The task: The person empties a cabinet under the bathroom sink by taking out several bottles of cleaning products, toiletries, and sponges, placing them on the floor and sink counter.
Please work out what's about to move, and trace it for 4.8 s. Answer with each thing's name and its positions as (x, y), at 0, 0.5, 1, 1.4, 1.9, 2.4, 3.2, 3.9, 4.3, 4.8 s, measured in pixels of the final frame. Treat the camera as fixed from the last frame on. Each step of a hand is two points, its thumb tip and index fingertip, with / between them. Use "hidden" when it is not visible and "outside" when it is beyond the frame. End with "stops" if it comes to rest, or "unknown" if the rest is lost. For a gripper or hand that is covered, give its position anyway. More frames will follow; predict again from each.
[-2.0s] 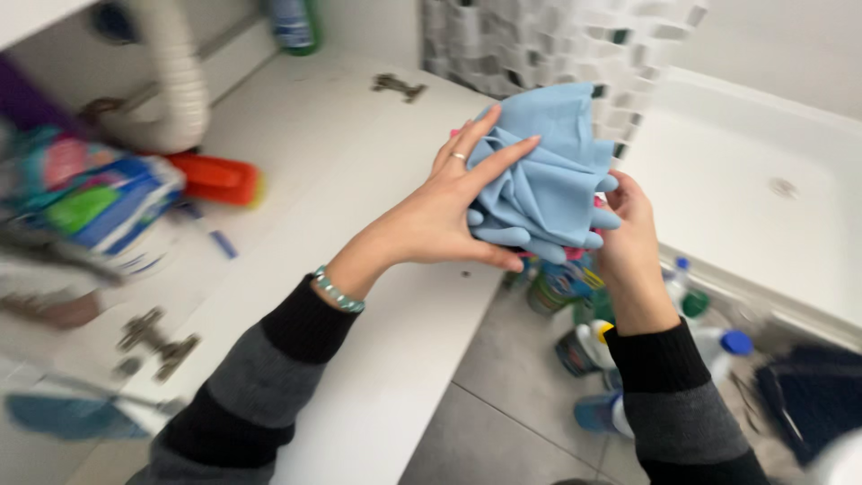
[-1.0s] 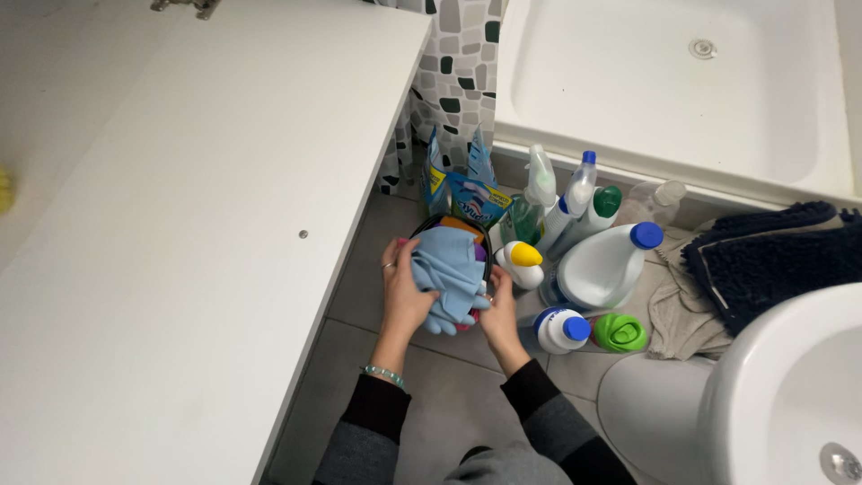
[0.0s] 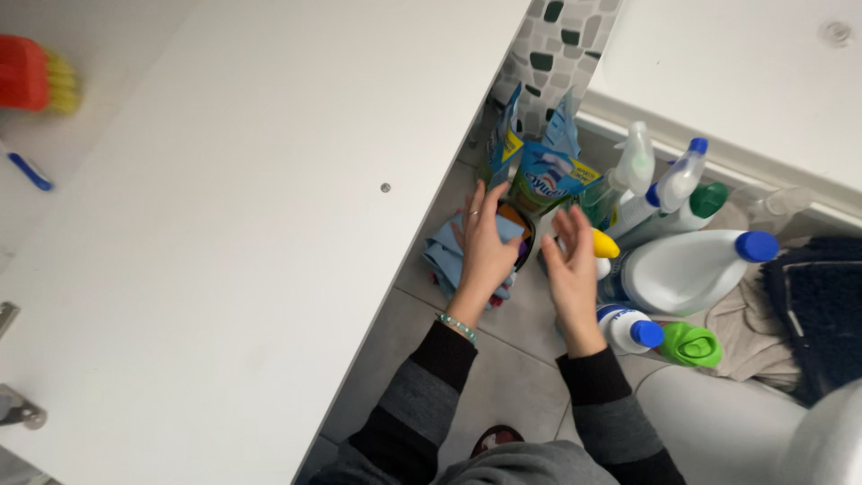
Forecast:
left hand: (522, 239)/(503, 188) outside unknown
right hand: (546, 242)/(572, 210) outside outside outside outside unknown

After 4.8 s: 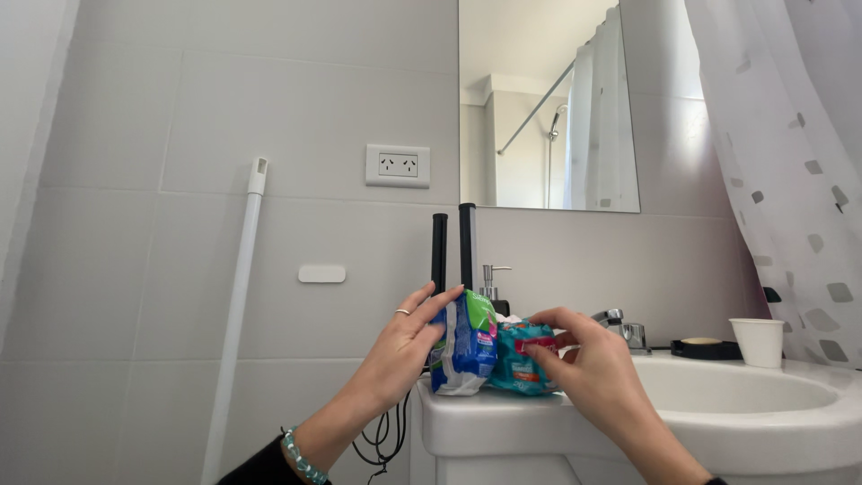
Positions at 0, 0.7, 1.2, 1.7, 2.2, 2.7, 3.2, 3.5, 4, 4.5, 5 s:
blue and green sanitary pad pack: (465, 342) (450, 355) (456, 471) (456, 471) hidden hidden hidden hidden hidden hidden hidden
teal sanitary pad pack: (523, 357) (511, 377) (523, 482) (523, 482) hidden hidden hidden hidden hidden hidden hidden
left hand: (437, 334)/(453, 293) (477, 400)/(447, 309) outside/(432, 423) outside/(428, 432) outside outside outside outside outside unknown
right hand: (525, 346)/(531, 323) (521, 414)/(537, 322) outside/(533, 413) outside/(588, 413) outside outside outside outside outside unknown

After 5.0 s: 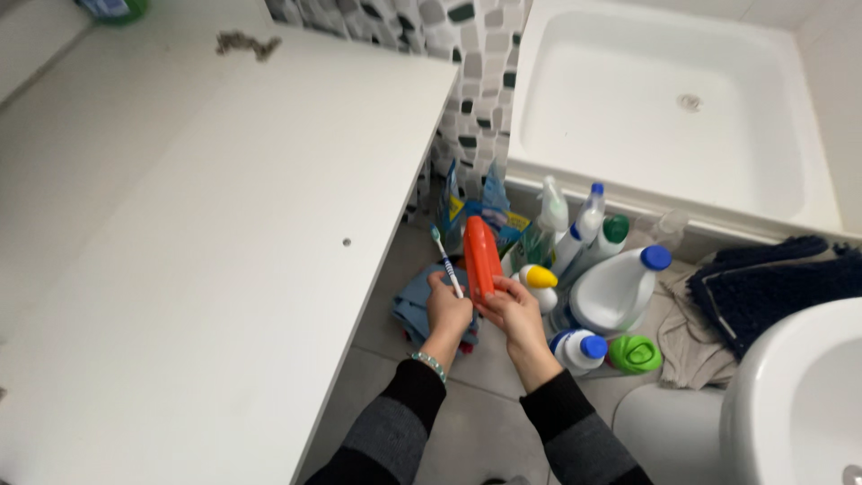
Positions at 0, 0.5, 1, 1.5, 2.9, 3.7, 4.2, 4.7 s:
blue and white toothbrush: (447, 263) (431, 267) (410, 277) (410, 277) hidden hidden hidden hidden
white round jar: outside outside outside outside outside outside (22, 43) outside
left hand: (466, 301)/(444, 274) (447, 297)/(431, 279) (468, 227)/(457, 217) outside outside outside outside outside
right hand: (489, 295)/(490, 279) (458, 296)/(468, 270) (490, 232)/(505, 208) outside outside outside outside outside

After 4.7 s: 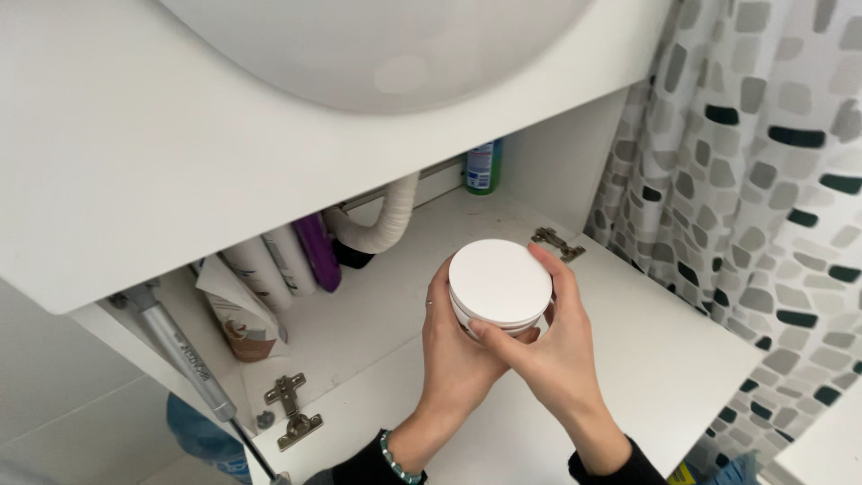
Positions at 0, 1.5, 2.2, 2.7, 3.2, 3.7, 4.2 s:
white round jar: (500, 287) (342, 354) (265, 351) (211, 431) outside outside outside
purple shampoo bottle: (318, 252) (318, 252) (328, 242) (339, 301) (130, 463) outside outside
left hand: (541, 335)/(460, 258) (404, 387)/(288, 334) (327, 370)/(212, 341) (278, 466)/(157, 418) outside outside outside
right hand: (478, 328)/(535, 252) (392, 239)/(379, 228) (309, 231)/(329, 192) (327, 299)/(330, 269) outside/(100, 444) outside outside

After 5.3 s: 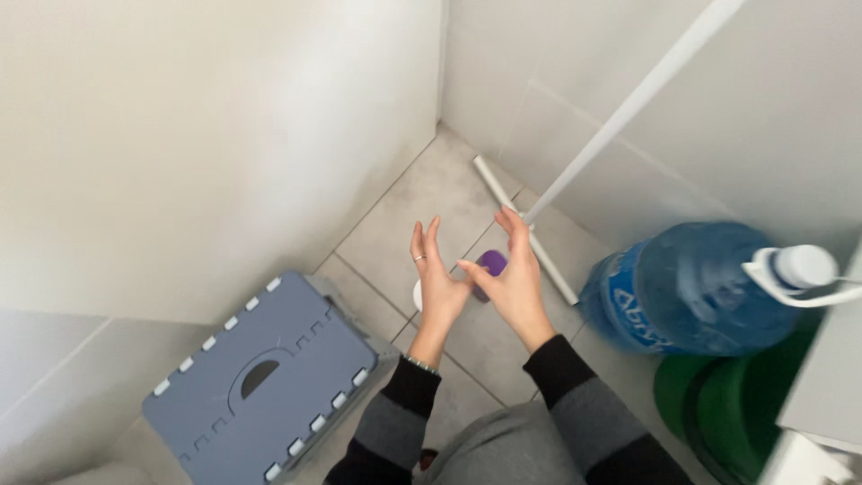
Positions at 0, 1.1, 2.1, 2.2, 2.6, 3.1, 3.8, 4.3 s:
white bottle with white cap: hidden hidden outside hidden hidden hidden (333, 380) (383, 355)
white bottle with white cap: outside outside outside outside hidden outside (420, 340) (453, 338)
left hand: (481, 265)/(434, 216) outside outside outside unknown
right hand: (462, 265)/(509, 205) outside outside outside unknown

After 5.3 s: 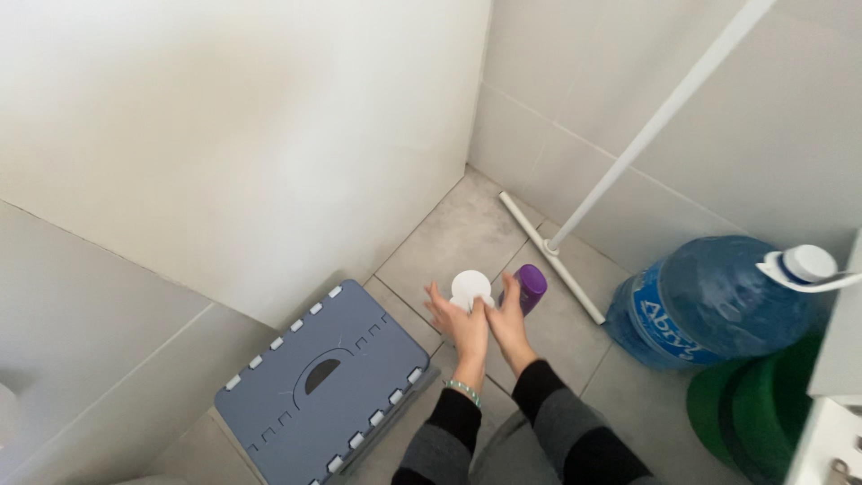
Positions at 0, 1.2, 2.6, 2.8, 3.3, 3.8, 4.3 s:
white and brown refill pouch: outside outside outside outside outside (532, 326) (521, 310)
white bottle with red cap: hidden outside outside outside hidden (703, 342) (581, 319)
left hand: (482, 297)/(433, 283) outside outside outside unknown
right hand: (480, 296)/(505, 269) outside outside outside unknown

